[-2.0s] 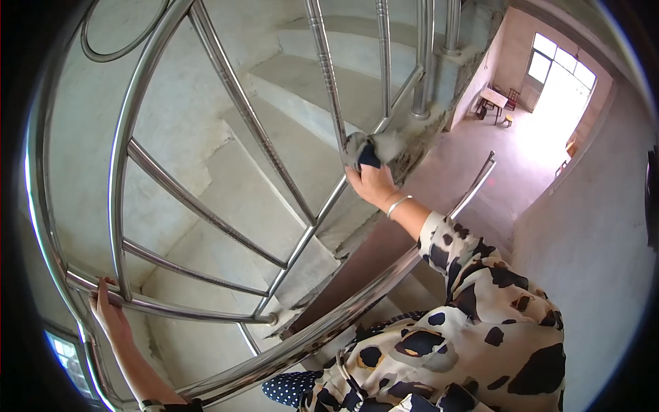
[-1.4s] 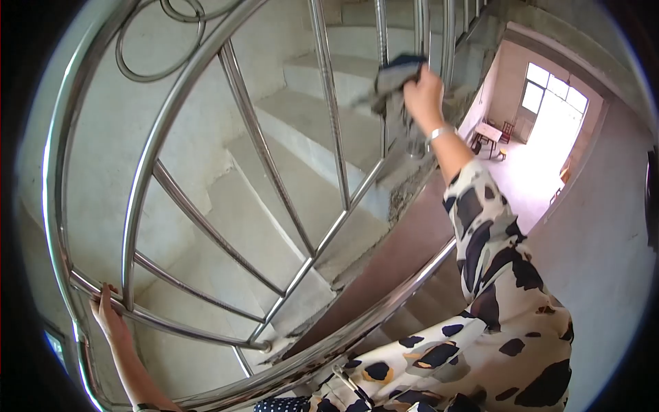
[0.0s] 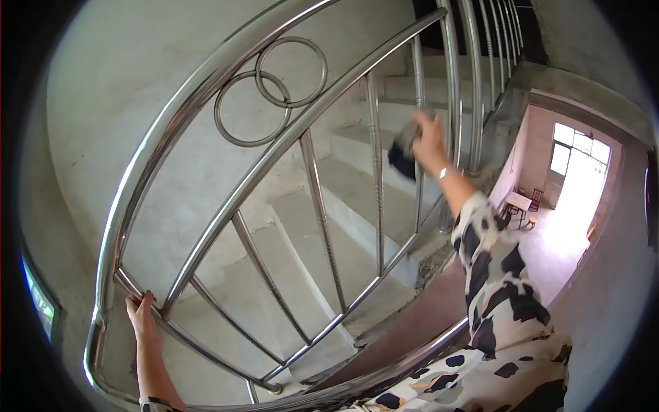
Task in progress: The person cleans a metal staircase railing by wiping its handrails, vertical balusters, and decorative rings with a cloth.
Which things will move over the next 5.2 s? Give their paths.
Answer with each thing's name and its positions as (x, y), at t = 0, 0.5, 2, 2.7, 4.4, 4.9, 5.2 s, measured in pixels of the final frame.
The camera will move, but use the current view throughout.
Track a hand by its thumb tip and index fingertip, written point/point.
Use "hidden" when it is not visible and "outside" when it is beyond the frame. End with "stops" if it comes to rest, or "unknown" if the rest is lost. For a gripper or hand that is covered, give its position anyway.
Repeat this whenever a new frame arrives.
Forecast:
gray and navy cleaning cloth: (407, 147) (357, 81) (385, 78) (402, 243) (182, 68) outside outside
right hand: (418, 132)/(414, 119) (361, 70)/(352, 47) (376, 58)/(389, 38) (390, 250)/(383, 239) (160, 86)/(175, 76) outside outside

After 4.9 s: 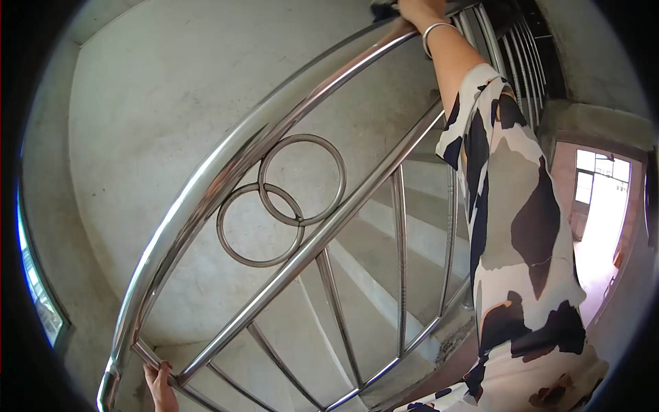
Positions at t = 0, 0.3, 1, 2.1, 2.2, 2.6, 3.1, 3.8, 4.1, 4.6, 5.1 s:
gray and navy cleaning cloth: (385, 9) (396, 18) (454, 25) (464, 68) (460, 70) (366, 192) (392, 223) (457, 204) (446, 171) (476, 255) (473, 128)
right hand: outside (432, 6)/outside (434, 8)/(454, 6) (443, 75)/(450, 64) (441, 78)/(447, 69) (373, 195)/(373, 176) (397, 224)/(394, 205) (459, 199)/(459, 177) (447, 177)/(463, 155) (498, 227)/(487, 223) (488, 121)/(495, 101)

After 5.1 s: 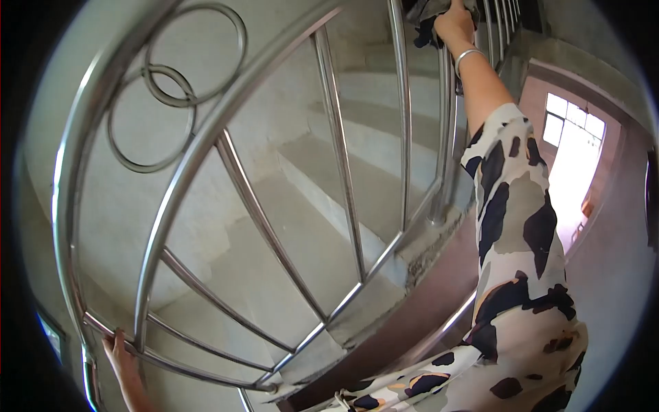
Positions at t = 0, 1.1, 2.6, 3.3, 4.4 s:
gray and navy cleaning cloth: (430, 16) (374, 8) (458, 155) (252, 232) (282, 254)
left hand: (119, 334)/(117, 331) (80, 350)/(65, 327) unknown
right hand: (448, 9)/outside outside (452, 139)/(457, 129) (234, 227)/(245, 187) (268, 261)/(268, 226)

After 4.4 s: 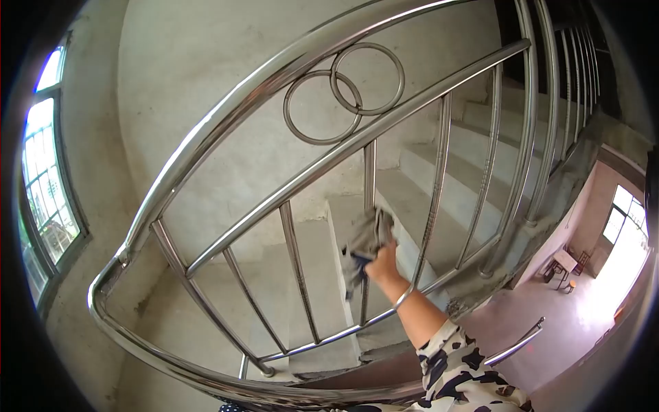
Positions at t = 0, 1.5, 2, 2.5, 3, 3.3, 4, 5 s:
gray and navy cleaning cloth: (367, 245) (267, 344) (250, 305) (270, 318) (206, 262) (226, 251) (293, 295) (308, 315)
left hand: (88, 321)/(70, 271) (106, 299)/(94, 289) (105, 297)/(93, 286) (105, 298)/(94, 287) (104, 298)/(93, 288) (106, 298)/(93, 287) stops
right hand: (353, 247)/(365, 221) (277, 328)/(266, 310) (258, 322)/(260, 306) (253, 322)/(253, 310) (183, 263)/(185, 262) (232, 243)/(224, 236) (296, 298)/(282, 287) (315, 283)/(307, 283)

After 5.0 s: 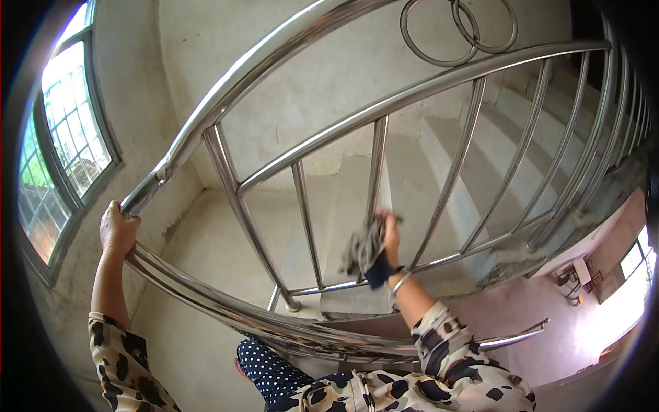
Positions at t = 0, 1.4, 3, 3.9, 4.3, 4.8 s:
gray and navy cleaning cloth: (370, 250) (475, 155) (557, 150) (518, 197) (532, 148) (532, 201)
right hand: (384, 216)/(374, 215) (490, 131)/(483, 133) (560, 126)/(560, 110) (519, 169)/(520, 161) (533, 113)/(539, 107) (537, 183)/(541, 173)

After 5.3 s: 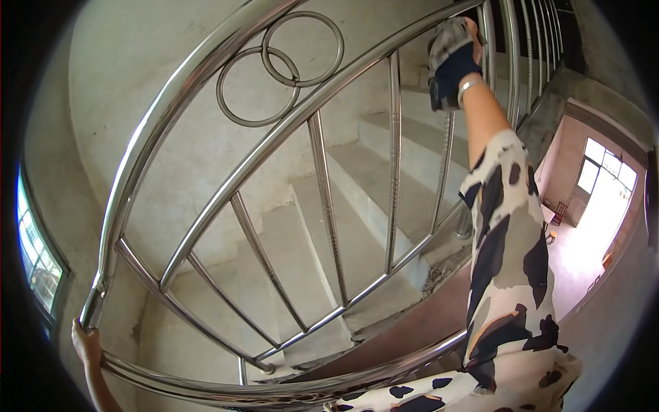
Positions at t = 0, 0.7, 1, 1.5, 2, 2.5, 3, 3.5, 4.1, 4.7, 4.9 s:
gray and navy cleaning cloth: (451, 58) (456, 150) (448, 54) (441, 217) (454, 210) (456, 227) (397, 271) (413, 258) (371, 290) (345, 325) (372, 302)
right hand: (464, 25)/(456, 30) (451, 126)/(456, 128) (442, 36)/(450, 36) (452, 190)/(442, 189) (456, 207)/(452, 193) (464, 216)/(473, 207) (394, 266)/(407, 260) (411, 256)/(427, 249) (378, 284)/(385, 275) (351, 311)/(348, 308) (379, 285)/(374, 281)

